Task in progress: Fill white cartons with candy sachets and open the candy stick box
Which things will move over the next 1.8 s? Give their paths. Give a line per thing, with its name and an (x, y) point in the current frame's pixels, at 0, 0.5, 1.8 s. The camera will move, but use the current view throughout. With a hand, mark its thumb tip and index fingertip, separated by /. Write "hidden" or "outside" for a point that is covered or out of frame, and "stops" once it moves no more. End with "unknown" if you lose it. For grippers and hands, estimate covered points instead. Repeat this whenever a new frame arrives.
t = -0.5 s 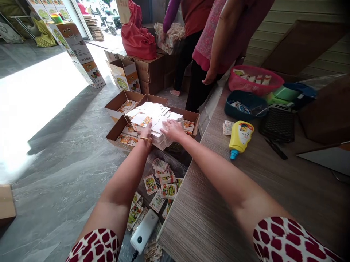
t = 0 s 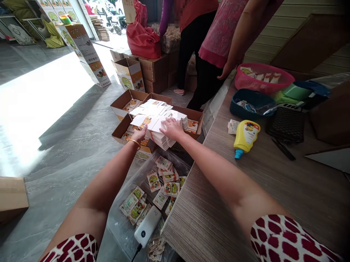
bunch of flat white carton blanks: (152, 114) (150, 111) (145, 118)
right hand: (159, 129)/(161, 123) (155, 134)/(158, 126) (211, 165)/(206, 155)

